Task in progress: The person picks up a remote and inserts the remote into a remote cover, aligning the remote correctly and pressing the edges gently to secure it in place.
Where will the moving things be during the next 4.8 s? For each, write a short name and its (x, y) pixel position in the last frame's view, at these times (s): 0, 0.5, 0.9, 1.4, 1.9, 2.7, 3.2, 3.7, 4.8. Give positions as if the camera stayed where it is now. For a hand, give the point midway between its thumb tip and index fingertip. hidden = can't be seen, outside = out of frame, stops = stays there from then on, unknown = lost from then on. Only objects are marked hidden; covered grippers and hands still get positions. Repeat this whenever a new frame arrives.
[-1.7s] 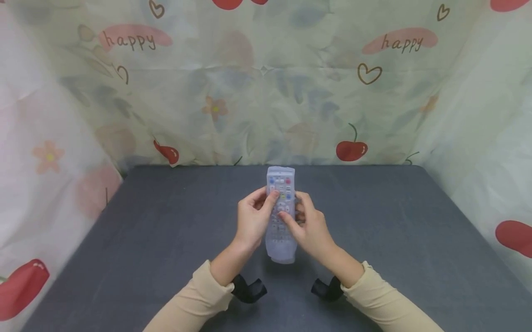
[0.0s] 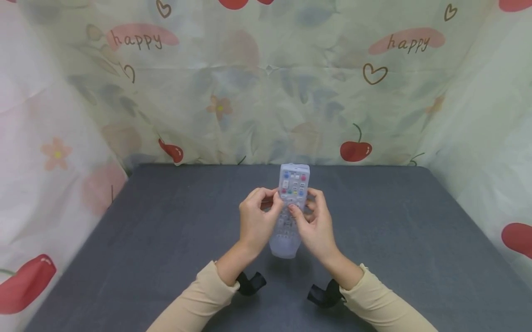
right hand: (293, 197) (291, 199) (291, 203) (300, 193) (303, 199) (303, 204) (289, 205) (294, 206) (294, 205)

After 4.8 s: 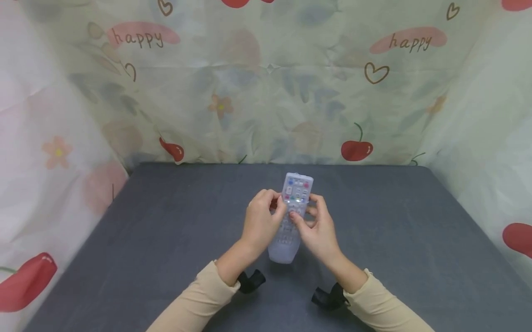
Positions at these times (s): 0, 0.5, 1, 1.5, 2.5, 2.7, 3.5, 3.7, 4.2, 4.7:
white remote control: (290, 218) (293, 216) (290, 222) (287, 220) (287, 223) (287, 221) (287, 211) (286, 213) (298, 198) (290, 230)
translucent silicone remote cover: (290, 218) (293, 216) (290, 222) (287, 220) (287, 223) (287, 221) (287, 211) (286, 213) (298, 198) (290, 233)
left hand: (282, 199) (284, 199) (287, 203) (286, 193) (289, 197) (289, 196) (284, 185) (283, 187) (279, 200) (280, 206)
right hand: (295, 204) (296, 202) (293, 207) (288, 211) (304, 205) (305, 207) (289, 213) (289, 218) (299, 207) (297, 216)

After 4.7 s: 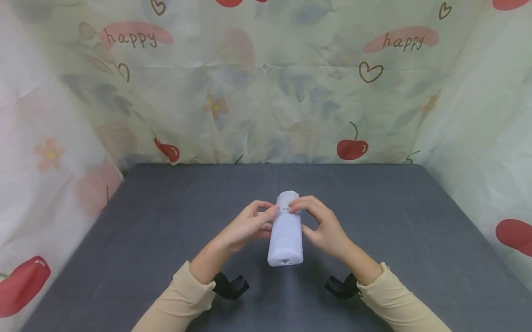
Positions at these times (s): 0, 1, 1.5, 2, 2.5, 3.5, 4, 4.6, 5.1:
white remote control: (286, 230) (284, 221) (281, 226) (280, 227) (282, 237) (281, 237) (284, 239) (291, 242) (289, 236)
translucent silicone remote cover: (286, 232) (284, 226) (282, 230) (280, 231) (281, 241) (281, 241) (284, 243) (291, 245) (289, 238)
left hand: (276, 206) (279, 207) (272, 188) (274, 192) (281, 202) (281, 201) (285, 201) (291, 202) (287, 200)
right hand: (293, 215) (295, 201) (292, 204) (291, 205) (292, 210) (293, 210) (299, 198) (304, 190) (301, 197)

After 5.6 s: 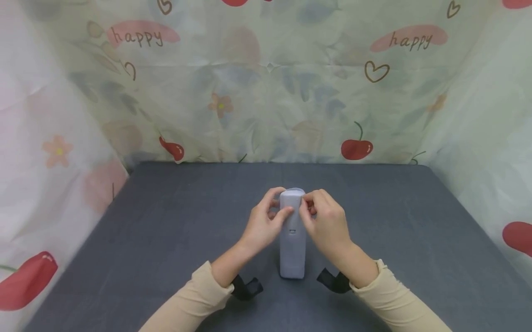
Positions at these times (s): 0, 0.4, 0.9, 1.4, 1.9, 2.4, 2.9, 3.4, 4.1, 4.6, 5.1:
white remote control: (293, 234) (291, 233) (292, 231) (293, 232) (293, 235) (294, 241) (290, 243) (285, 243) (278, 236) (279, 230) (284, 229)
translucent silicone remote cover: (293, 236) (291, 234) (292, 233) (293, 234) (293, 237) (294, 243) (290, 245) (285, 244) (278, 236) (279, 230) (284, 229)
left hand: (290, 198) (287, 195) (288, 198) (278, 200) (280, 207) (281, 212) (278, 202) (271, 195) (273, 201) (274, 200) (279, 201)
right hand: (303, 200) (297, 195) (295, 199) (296, 200) (294, 203) (292, 209) (291, 207) (288, 208) (285, 202) (284, 196) (291, 192)

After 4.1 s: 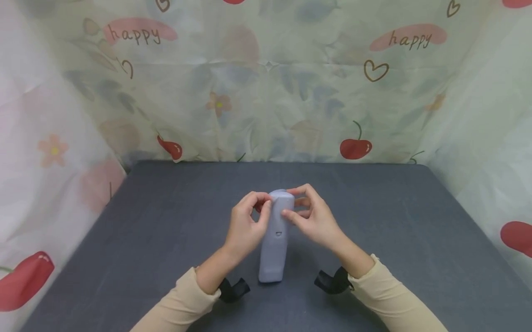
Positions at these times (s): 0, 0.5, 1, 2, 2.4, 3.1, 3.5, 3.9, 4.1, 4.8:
white remote control: (277, 236) (278, 230) (283, 229) (284, 226) (286, 225) (284, 228) (282, 227) (287, 204) (284, 209) (281, 200)
translucent silicone remote cover: (277, 236) (278, 230) (283, 229) (284, 226) (286, 225) (284, 228) (282, 227) (287, 204) (284, 209) (281, 200)
left hand: (272, 201) (273, 200) (279, 201) (283, 203) (283, 200) (280, 191) (278, 191) (272, 201) (277, 205) (276, 210)
right hand: (284, 202) (283, 196) (290, 192) (290, 190) (291, 187) (289, 194) (289, 194) (293, 201) (289, 212) (294, 209)

